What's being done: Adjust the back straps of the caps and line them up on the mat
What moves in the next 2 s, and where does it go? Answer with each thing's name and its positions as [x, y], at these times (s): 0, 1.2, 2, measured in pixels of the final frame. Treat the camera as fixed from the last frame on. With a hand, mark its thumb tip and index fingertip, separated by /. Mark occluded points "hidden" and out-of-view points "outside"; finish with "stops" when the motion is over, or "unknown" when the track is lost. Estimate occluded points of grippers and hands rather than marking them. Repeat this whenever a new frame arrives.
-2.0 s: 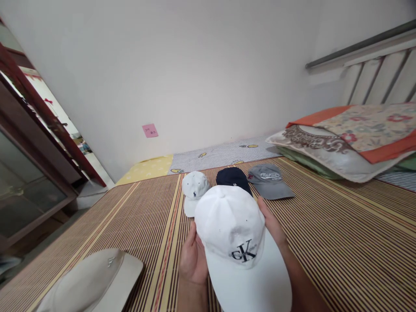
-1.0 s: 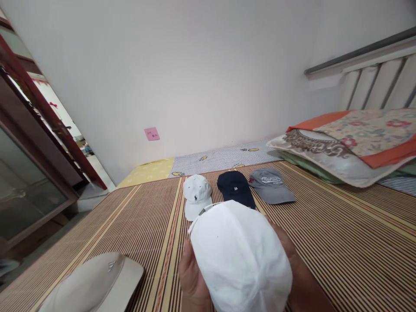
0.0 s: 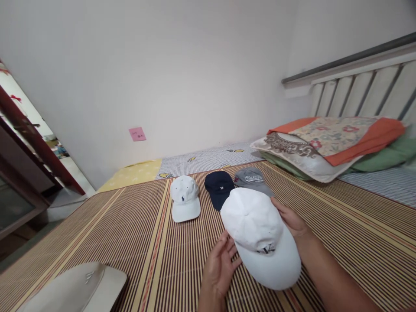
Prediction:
white CK cap: [259, 237] [288, 243] [288, 243]
left hand: [224, 236]/[229, 230] [240, 243]/[248, 240] [261, 255]/[267, 254]
right hand: [264, 198]/[248, 200] [311, 236]/[307, 231] [305, 229]/[300, 224]

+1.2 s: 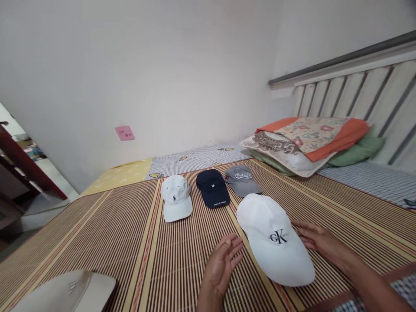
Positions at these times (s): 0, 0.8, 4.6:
left hand: [230, 238]/[237, 236] [249, 248]/[254, 247] unknown
right hand: [294, 227]/[290, 223] [288, 221]/[284, 217] [171, 289]/[175, 297]

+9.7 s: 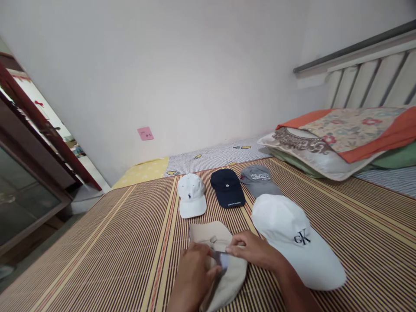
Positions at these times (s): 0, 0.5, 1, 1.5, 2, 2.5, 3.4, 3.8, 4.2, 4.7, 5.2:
beige cap: [220, 264] [219, 259] [215, 263] [211, 250] [221, 256] [220, 259] [221, 260] stops
left hand: [213, 265]/[212, 260] [199, 245]/[201, 249] [195, 245]/[203, 244] [206, 240]/[204, 247] [204, 244]/[204, 249] [200, 247]/[203, 252] [202, 246]/[205, 248] [204, 248]/[207, 248] [207, 248]/[208, 248] [208, 246]/[210, 250] [209, 246]/[210, 252]
right hand: [228, 251]/[233, 255] [237, 255]/[234, 253] [223, 259]/[218, 256] [221, 232]/[214, 221] [231, 232]/[229, 229] [220, 235]/[221, 241] [220, 244]/[223, 249] [221, 244]/[217, 248] [218, 244]/[222, 252] [223, 248]/[225, 254] [224, 252]/[225, 257]

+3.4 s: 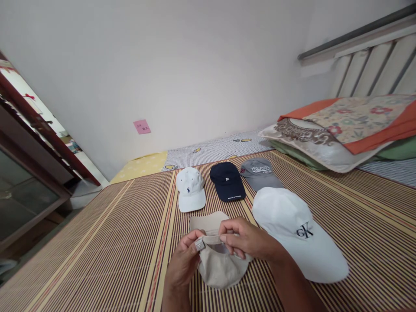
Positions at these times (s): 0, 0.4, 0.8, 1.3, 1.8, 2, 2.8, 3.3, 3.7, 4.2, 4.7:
left hand: [201, 241]/[204, 243] [203, 243]/[206, 243] [206, 243]/[207, 243] [207, 241]/[209, 245] [208, 242]/[210, 247] [210, 243]/[210, 250] [216, 247]/[214, 250] [213, 244]/[213, 252] [217, 247]/[213, 256] [217, 245]/[213, 256] [220, 250]/[214, 258]
right hand: [220, 239]/[223, 244] [220, 239]/[216, 244] [218, 239]/[222, 247] [222, 243]/[225, 250] [224, 247]/[225, 253] [223, 246]/[221, 249] [221, 245]/[224, 250] [229, 244]/[232, 248] [222, 248]/[226, 254] [229, 250]/[231, 252] [227, 253]/[229, 255]

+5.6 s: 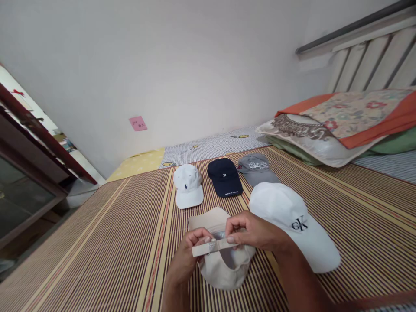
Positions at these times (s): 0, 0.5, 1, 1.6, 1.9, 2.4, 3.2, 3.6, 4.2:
beige cap: [221, 252] [221, 254] [221, 253] [221, 253] [221, 253] [221, 254] [218, 248] [215, 250] [206, 251]
left hand: [211, 235]/[210, 246] [213, 234]/[211, 246] [210, 234]/[211, 244] [192, 227]/[212, 229] [211, 245]/[213, 243] [212, 246]/[211, 249] [203, 238]/[200, 244] [197, 242]/[194, 251] [184, 235]/[182, 248]
right hand: [227, 242]/[229, 244] [223, 244]/[226, 246] [223, 242]/[226, 244] [223, 240]/[226, 243] [222, 241]/[224, 244] [221, 240]/[224, 241] [226, 227]/[227, 232] [229, 232]/[229, 230] [227, 250]/[228, 244]

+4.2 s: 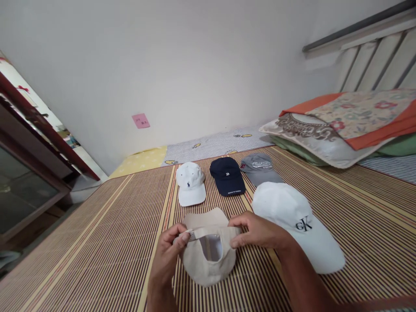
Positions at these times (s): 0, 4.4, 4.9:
beige cap: [209, 248] hidden [217, 245]

